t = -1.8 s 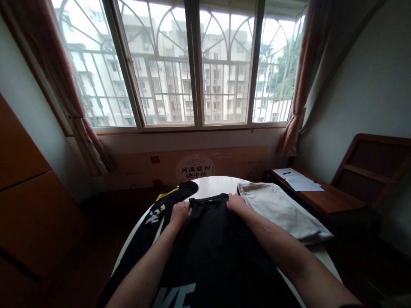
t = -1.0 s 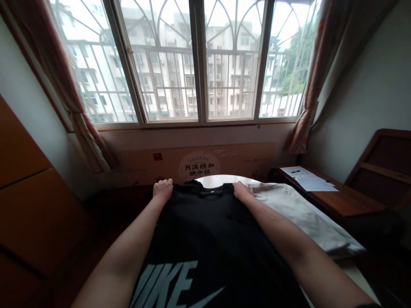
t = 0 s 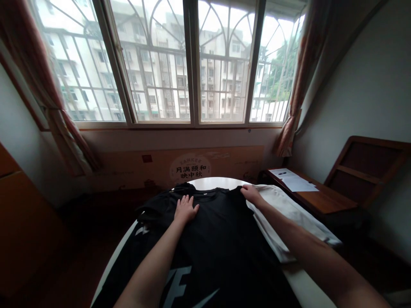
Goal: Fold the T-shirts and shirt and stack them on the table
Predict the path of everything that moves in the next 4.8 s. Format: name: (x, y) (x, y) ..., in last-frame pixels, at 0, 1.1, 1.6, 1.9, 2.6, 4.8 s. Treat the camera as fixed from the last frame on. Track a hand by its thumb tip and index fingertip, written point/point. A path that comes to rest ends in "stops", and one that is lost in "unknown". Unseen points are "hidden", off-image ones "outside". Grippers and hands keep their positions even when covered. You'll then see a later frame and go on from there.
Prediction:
black Nike T-shirt: (209, 252) (212, 253) (212, 259) (215, 270) (218, 304) (212, 250)
right hand: (242, 191)/(240, 193) (267, 190)/(265, 183) outside/(250, 277) outside outside (181, 203)/(178, 202)

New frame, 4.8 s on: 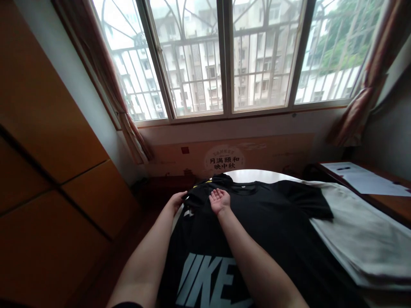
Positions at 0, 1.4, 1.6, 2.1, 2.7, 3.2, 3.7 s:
black Nike T-shirt: (254, 240) (261, 243) (261, 241) (238, 240) stops
left hand: (190, 190)/(188, 193) (201, 209)/(207, 209) (199, 214)/(204, 215) (212, 194)/(215, 191) (208, 193)/(212, 190) (210, 216)/(214, 217) (213, 206)/(217, 205)
right hand: (220, 191)/(217, 189) (223, 187)/(215, 181) (227, 189)/(217, 182) (254, 176)/(251, 171) (246, 178)/(245, 174) (230, 180)/(227, 179) (229, 185)/(227, 184)

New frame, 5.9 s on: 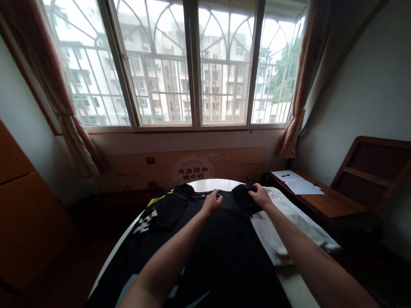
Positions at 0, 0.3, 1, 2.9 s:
black Nike T-shirt: (209, 252) (213, 250) (218, 252) (215, 302)
left hand: (223, 196)/(223, 191) (224, 185)/(225, 187) (229, 193)/(233, 192) (242, 232)/(233, 217)
right hand: (249, 192)/(248, 190) (238, 198)/(235, 191) (244, 213)/(241, 215) outside

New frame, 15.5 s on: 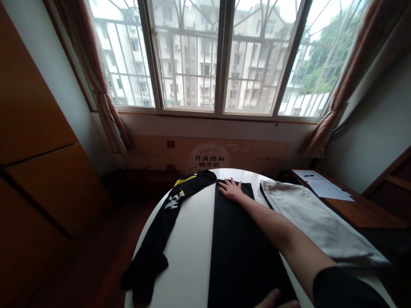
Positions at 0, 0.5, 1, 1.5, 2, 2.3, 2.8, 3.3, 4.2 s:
black Nike T-shirt: (241, 244) (240, 248) (243, 248) (244, 255) (244, 255) (244, 255) (243, 260) (244, 272) (241, 271)
right hand: (219, 187)/(219, 183) (216, 196)/(217, 186) (218, 189)/(217, 181) (326, 251)/(315, 246) outside outside outside outside outside

